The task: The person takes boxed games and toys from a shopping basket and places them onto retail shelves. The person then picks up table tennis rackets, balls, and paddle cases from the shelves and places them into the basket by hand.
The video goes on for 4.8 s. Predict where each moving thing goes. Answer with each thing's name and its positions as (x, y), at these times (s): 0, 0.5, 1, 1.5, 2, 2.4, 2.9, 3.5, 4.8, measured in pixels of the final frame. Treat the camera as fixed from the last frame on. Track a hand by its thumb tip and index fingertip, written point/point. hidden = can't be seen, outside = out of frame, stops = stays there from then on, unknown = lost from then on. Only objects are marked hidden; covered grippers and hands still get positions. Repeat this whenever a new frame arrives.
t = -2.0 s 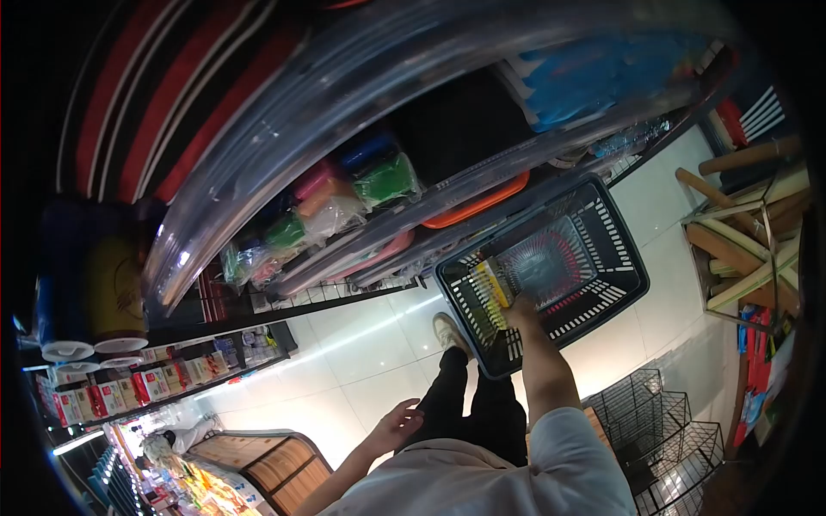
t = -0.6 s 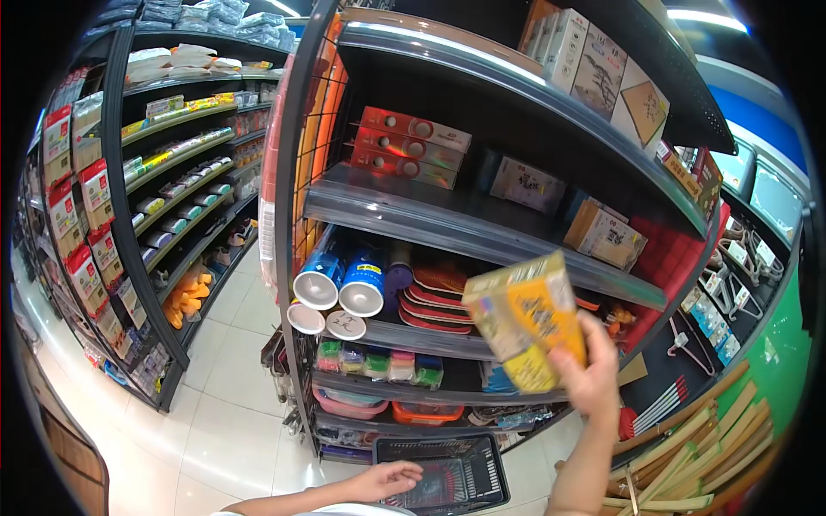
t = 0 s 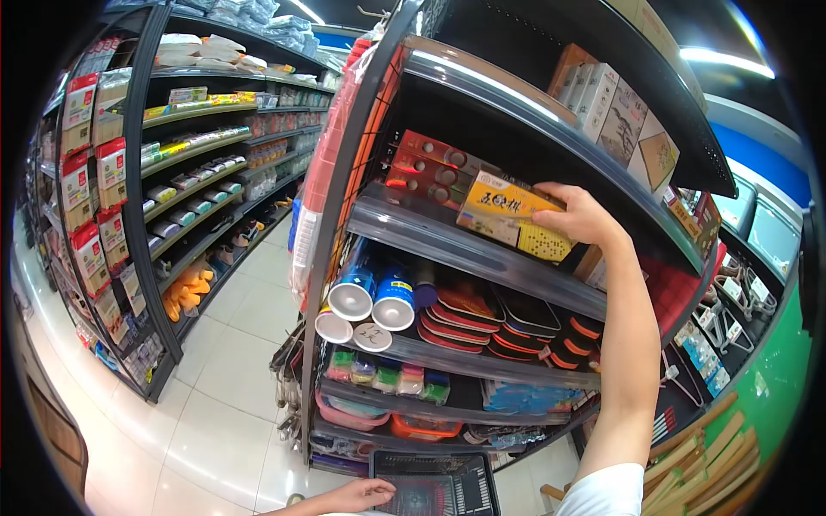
left hand: (389, 497)/(395, 491) (384, 498)/(391, 493) (383, 500)/(389, 494) (380, 506)/(384, 501) outside outside outside outside outside
right hand: (539, 217)/(537, 188) (533, 221)/(528, 193) (526, 218)/(529, 191) (569, 319)/(562, 311) outside outside outside outside outside

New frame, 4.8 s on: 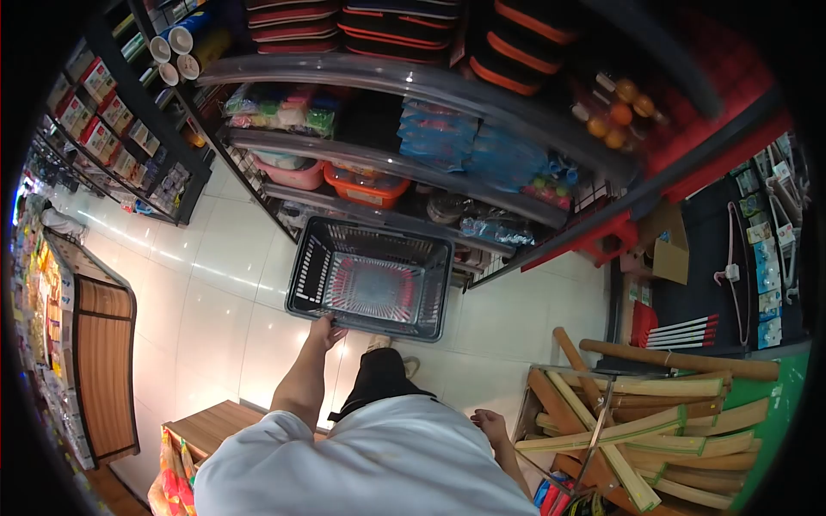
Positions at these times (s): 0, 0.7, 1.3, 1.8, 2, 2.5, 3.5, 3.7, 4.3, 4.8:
yellow-label table tennis racket pack: (622, 93) (622, 93) (622, 93) (622, 85) (631, 87) (633, 185) (385, 301) (392, 306) (400, 318) (397, 318)
left hand: (333, 313)/(337, 311) (331, 311)/(340, 314) (330, 324)/(331, 328) (405, 336)/(403, 335) (416, 340)/(414, 335) (454, 308)/(460, 294) (373, 322)/(370, 312) (378, 314)/(376, 309) (389, 311)/(388, 316) (397, 311)/(390, 301)
right hand: (478, 410)/(473, 411) (602, 247)/(591, 239) (675, 106)/(651, 111) (665, 96)/(648, 103) (677, 105)/(660, 111) (679, 282)/(663, 263) (453, 346)/(455, 335) (471, 358)/(473, 352) (498, 392)/(495, 393) (515, 360)/(512, 359)

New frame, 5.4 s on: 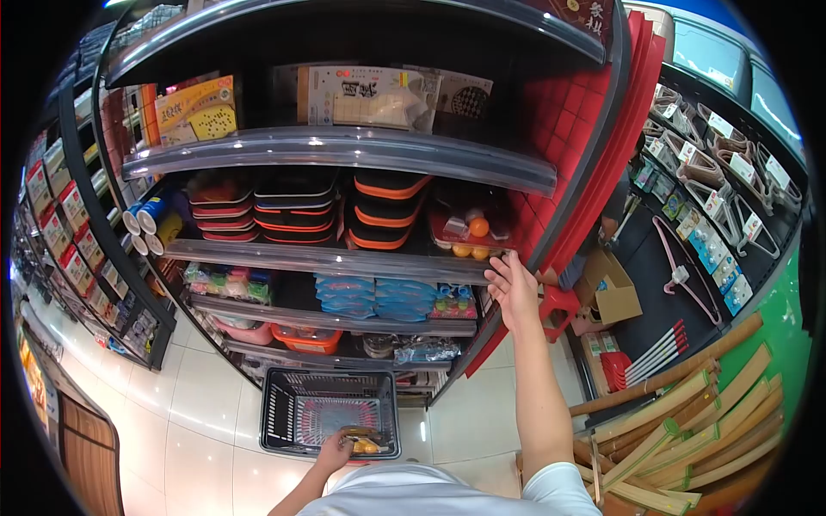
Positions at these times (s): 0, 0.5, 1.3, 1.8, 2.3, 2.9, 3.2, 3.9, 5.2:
red table tennis racket pack with dark handles: (472, 224) (470, 227) (466, 240) (471, 302) (406, 377) (356, 395) (352, 419) (350, 428) (361, 429)
left hand: (353, 445)/(346, 435) (358, 446)/(353, 435) (372, 446)/(371, 437) (383, 421)/(389, 413) (388, 436)/(386, 405) (364, 454)/(350, 424) (348, 440)/(345, 431) (345, 428)/(344, 428) (354, 425)/(343, 422)
right hand: (515, 254)/(504, 255) (498, 253)/(492, 261) (512, 252)/(506, 252) (518, 356)/(518, 329) (460, 438)/(463, 399) (414, 440)/(414, 409) (401, 438)/(397, 432) (462, 482)/(461, 483) (501, 298)/(505, 287)

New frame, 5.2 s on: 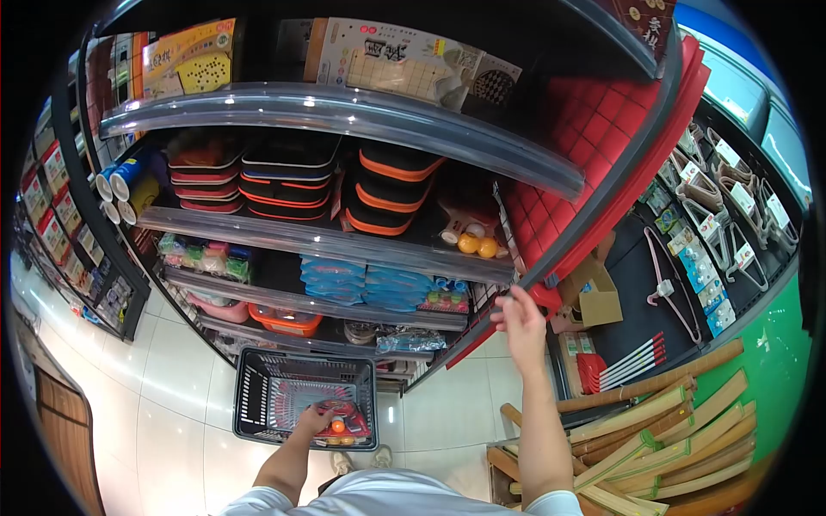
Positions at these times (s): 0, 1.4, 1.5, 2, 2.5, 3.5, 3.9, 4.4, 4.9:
Kasup racket pack with light wooden handles: (471, 231) (457, 260) (453, 285) (400, 375) (359, 392) (306, 409) (331, 409) (334, 405) (338, 408)
left hand: (331, 414)/(319, 410) (348, 429)/(347, 419) (346, 432)/(346, 422) (356, 446)/(364, 419) (341, 464)/(345, 443) (294, 418)/(299, 418) (319, 410)/(322, 414) (328, 406)/(321, 411) (324, 404)/(315, 408)
right hand: (508, 302)/(510, 288) (493, 303)/(484, 288) (492, 330)/(487, 310) (437, 456)/(435, 425) (401, 461)/(394, 434) (405, 454)/(403, 450) (421, 464)/(420, 462) (432, 469)/(430, 468) (434, 470)/(432, 469)

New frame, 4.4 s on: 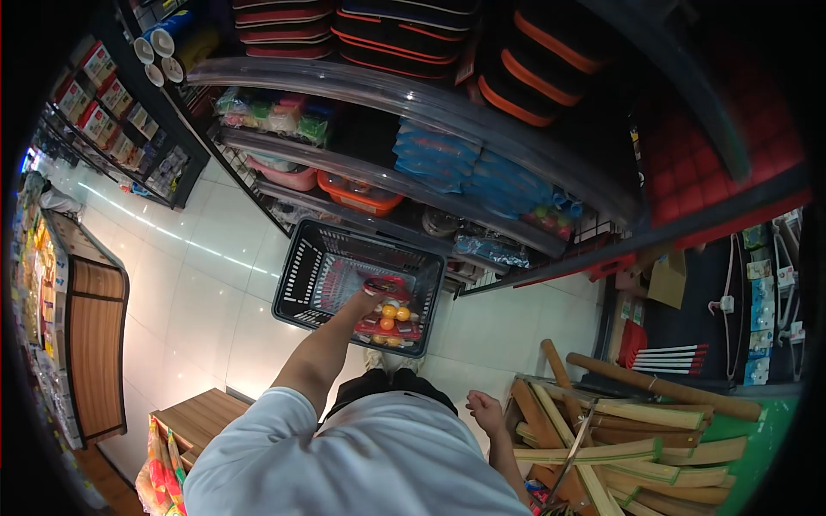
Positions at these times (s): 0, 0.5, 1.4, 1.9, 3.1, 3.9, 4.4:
black and orange paddle case: (564, 36) (564, 36) (564, 36) (564, 36) (598, 82) (420, 292) (321, 309)
left hand: (384, 299)/(374, 302) (380, 296)/(368, 298) (381, 298)/(369, 286) (374, 332)/(360, 307) (382, 344)/(370, 320) (370, 337)/(392, 318) (313, 326)/(317, 314)
right hand: (470, 397)/(468, 394) (472, 399)/(470, 396) (474, 375)/(471, 370) (620, 167)/(606, 147) (641, 82)/(619, 82) (475, 351)/(476, 300) (356, 318)/(358, 312)

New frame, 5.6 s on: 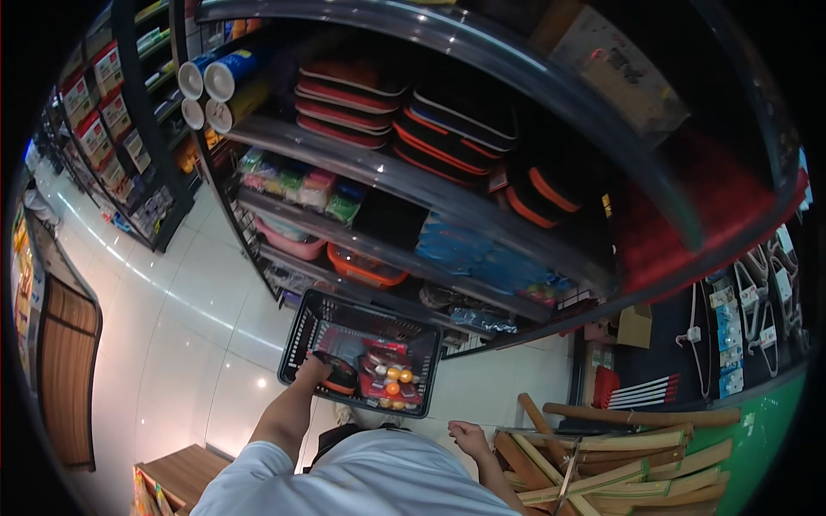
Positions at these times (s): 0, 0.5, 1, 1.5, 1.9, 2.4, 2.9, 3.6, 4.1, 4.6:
black and orange paddle case: (334, 374) (348, 388) (366, 409) (356, 393) stops
black and orange paddle case: (556, 187) (556, 187) (556, 184) (589, 244) (582, 332) (414, 369) (345, 362) (334, 360) stops
left hand: (329, 364)/(314, 356) (338, 376)/(324, 355) (355, 403)/(343, 376) (378, 405)/(368, 377) (422, 406)/(421, 379) (394, 399)/(398, 391) (339, 377)/(338, 367) (330, 353)/(329, 360) (326, 348)/(317, 348) (338, 369)/(324, 349)
right hand: (451, 426)/(449, 424) (590, 274)/(582, 259) (579, 171)/(574, 181) (621, 243)/(602, 239) (606, 386)/(595, 358) (444, 393)/(440, 375) (392, 392)/(390, 384) (440, 434)/(437, 433) (450, 440)/(448, 439) (498, 376)/(492, 370)

